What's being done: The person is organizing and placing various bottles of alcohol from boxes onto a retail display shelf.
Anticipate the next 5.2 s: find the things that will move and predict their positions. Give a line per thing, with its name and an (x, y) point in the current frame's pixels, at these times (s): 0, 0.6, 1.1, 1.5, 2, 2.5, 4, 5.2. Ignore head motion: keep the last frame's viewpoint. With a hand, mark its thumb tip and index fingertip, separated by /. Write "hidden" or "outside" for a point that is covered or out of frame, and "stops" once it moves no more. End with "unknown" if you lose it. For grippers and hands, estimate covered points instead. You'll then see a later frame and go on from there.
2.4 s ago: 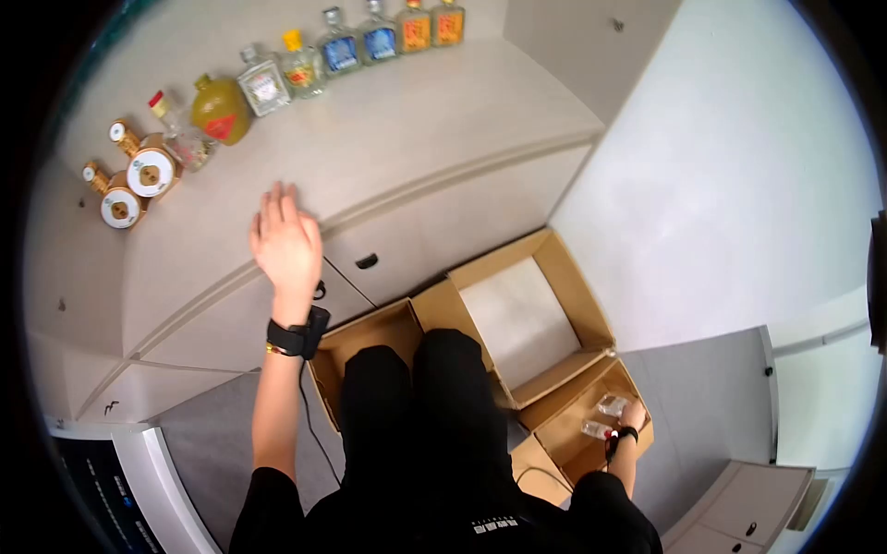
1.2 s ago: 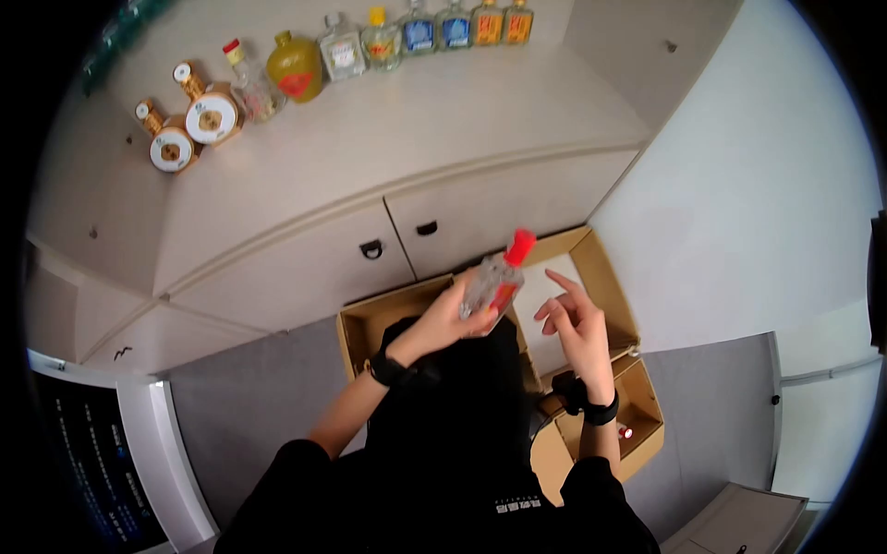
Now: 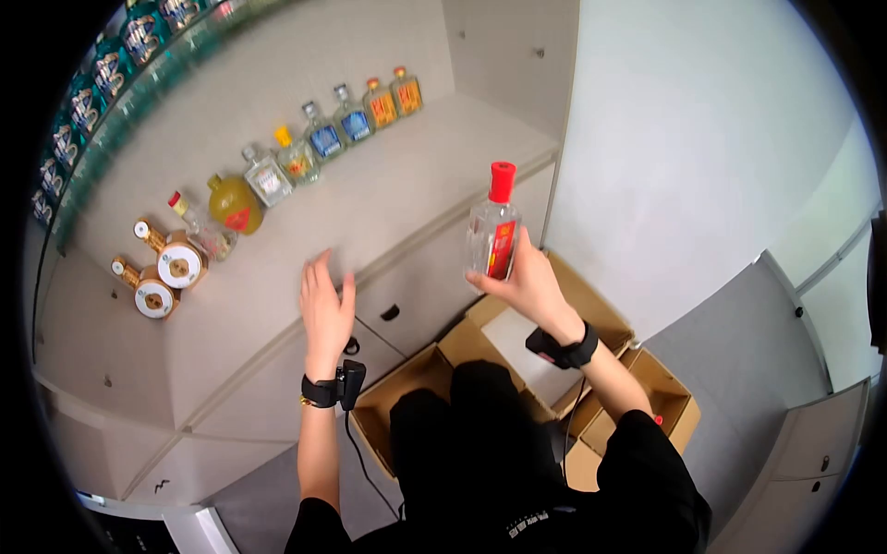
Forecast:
clear red-capped liquor bottle: (495, 233) (465, 131) (464, 136) (455, 136) (455, 125) (448, 99) (430, 82) (430, 82)
clear red-capped liquor bottle: (656, 420) hidden hidden hidden hidden hidden hidden (634, 413)
right hand: (472, 273)/(508, 244) (452, 162)/(478, 130) (453, 157)/(487, 111) (457, 106)/(441, 71) (452, 94)/(443, 73) (446, 64)/(440, 54) (430, 64)/(441, 36) (651, 409)/(667, 400)

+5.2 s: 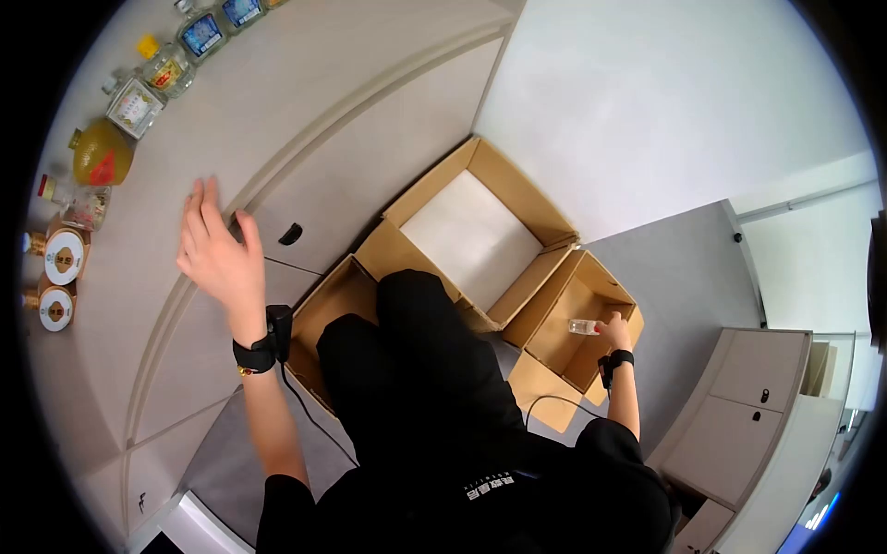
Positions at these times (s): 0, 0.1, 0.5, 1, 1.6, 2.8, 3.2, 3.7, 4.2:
clear red-capped liquor bottle: (585, 327) (585, 327) (582, 327) (582, 331) (529, 247) (326, 279) (330, 275) (359, 249) (440, 20)
left hand: (233, 207)/(211, 173) (233, 208)/(211, 175) (229, 214)/(203, 178) (226, 218)/(193, 188) (237, 227)/(203, 196) (287, 300)/(327, 273) (291, 296)/(330, 272) (342, 304)/(336, 264) (192, 219)/(164, 211)
right hand: (598, 319)/(612, 310) (591, 321)/(607, 314) (592, 321)/(593, 319) (595, 315)/(594, 321) (556, 235)/(561, 233) (363, 344)/(364, 252) (365, 338)/(365, 247) (361, 307)/(375, 235) (399, 54)/(444, 26)

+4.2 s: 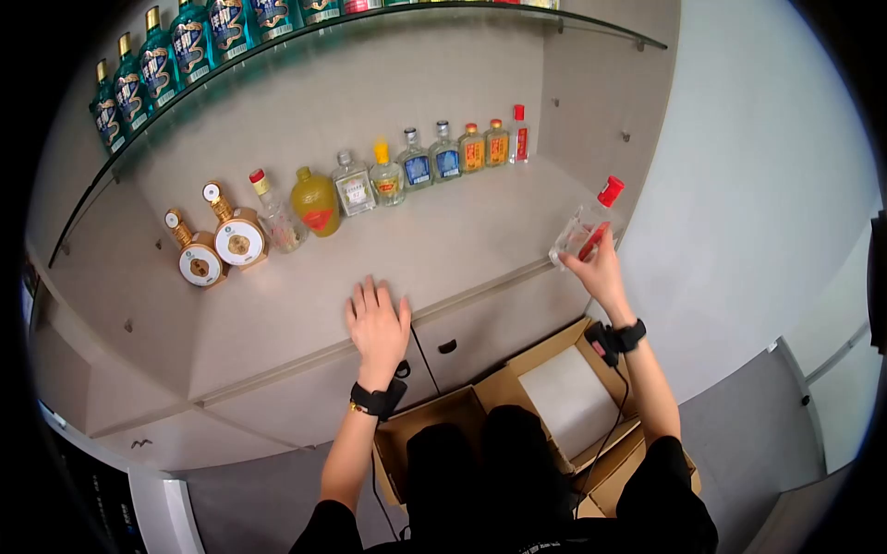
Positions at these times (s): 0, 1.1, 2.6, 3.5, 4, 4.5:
clear red-capped liquor bottle: (585, 231) (570, 191) (549, 148) (539, 140) stops
right hand: (562, 249)/(586, 234) (564, 202)/(599, 160) (555, 135)/(549, 110) (542, 121)/(536, 94) (541, 130)/(548, 97) (565, 256)/(559, 245)

